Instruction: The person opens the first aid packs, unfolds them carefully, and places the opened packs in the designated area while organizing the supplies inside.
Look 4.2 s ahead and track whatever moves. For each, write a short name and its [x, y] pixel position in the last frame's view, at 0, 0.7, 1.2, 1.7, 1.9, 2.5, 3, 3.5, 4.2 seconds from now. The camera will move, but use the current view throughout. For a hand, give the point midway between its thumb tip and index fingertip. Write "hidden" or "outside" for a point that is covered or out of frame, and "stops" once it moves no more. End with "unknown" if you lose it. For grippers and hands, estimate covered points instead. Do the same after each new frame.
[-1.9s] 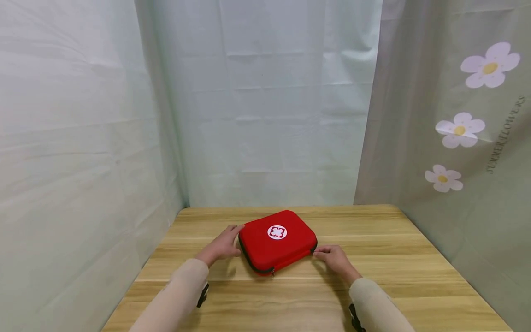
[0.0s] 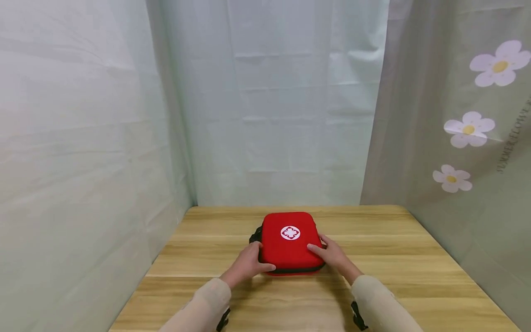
red first aid case: [290, 243] [291, 244] [290, 243] [290, 242] [291, 241] [294, 240] [294, 240] [295, 239] [305, 242]
left hand: [261, 258] [263, 257] [263, 255] [263, 248] [263, 244] [273, 233] [265, 218] [260, 248] [262, 257]
right hand: [304, 240] [299, 250] [296, 251] [294, 250] [288, 249] [274, 240] [278, 235] [286, 223] [315, 210]

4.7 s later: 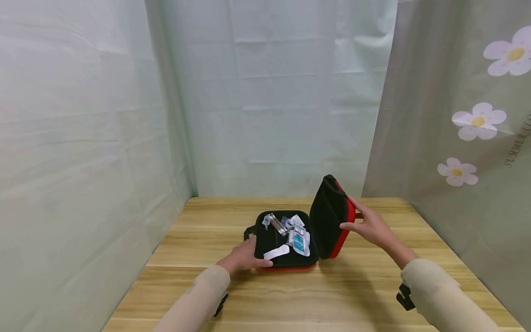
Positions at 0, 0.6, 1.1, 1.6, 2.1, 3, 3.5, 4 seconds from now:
red first aid case: [304, 236] [313, 237] [317, 238] [319, 239] [317, 240] [318, 240] [317, 239] hidden
right hand: [335, 210] [360, 228] [371, 250] [376, 263] [378, 239] [340, 223] [319, 223] [302, 225]

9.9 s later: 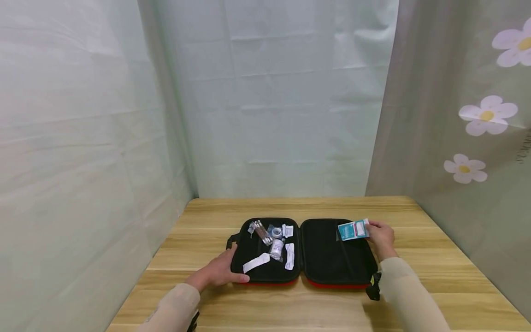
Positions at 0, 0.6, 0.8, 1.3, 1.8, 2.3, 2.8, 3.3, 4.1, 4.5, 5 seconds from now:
teal and white packet: [353, 230] [350, 231] [350, 231] [345, 233] [342, 233] [334, 234] [334, 231] [333, 233] [329, 233] [325, 232] [321, 233]
right hand: [359, 225] [356, 227] [356, 229] [352, 228] [350, 230] [341, 233] [344, 231] [341, 234] [337, 233] stops

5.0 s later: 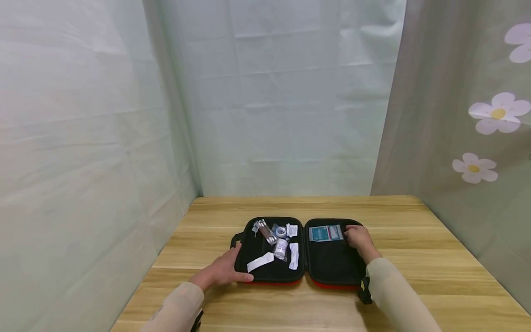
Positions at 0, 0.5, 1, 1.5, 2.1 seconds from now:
right hand: [340, 231] [344, 231] [339, 225] [318, 223] [293, 236]

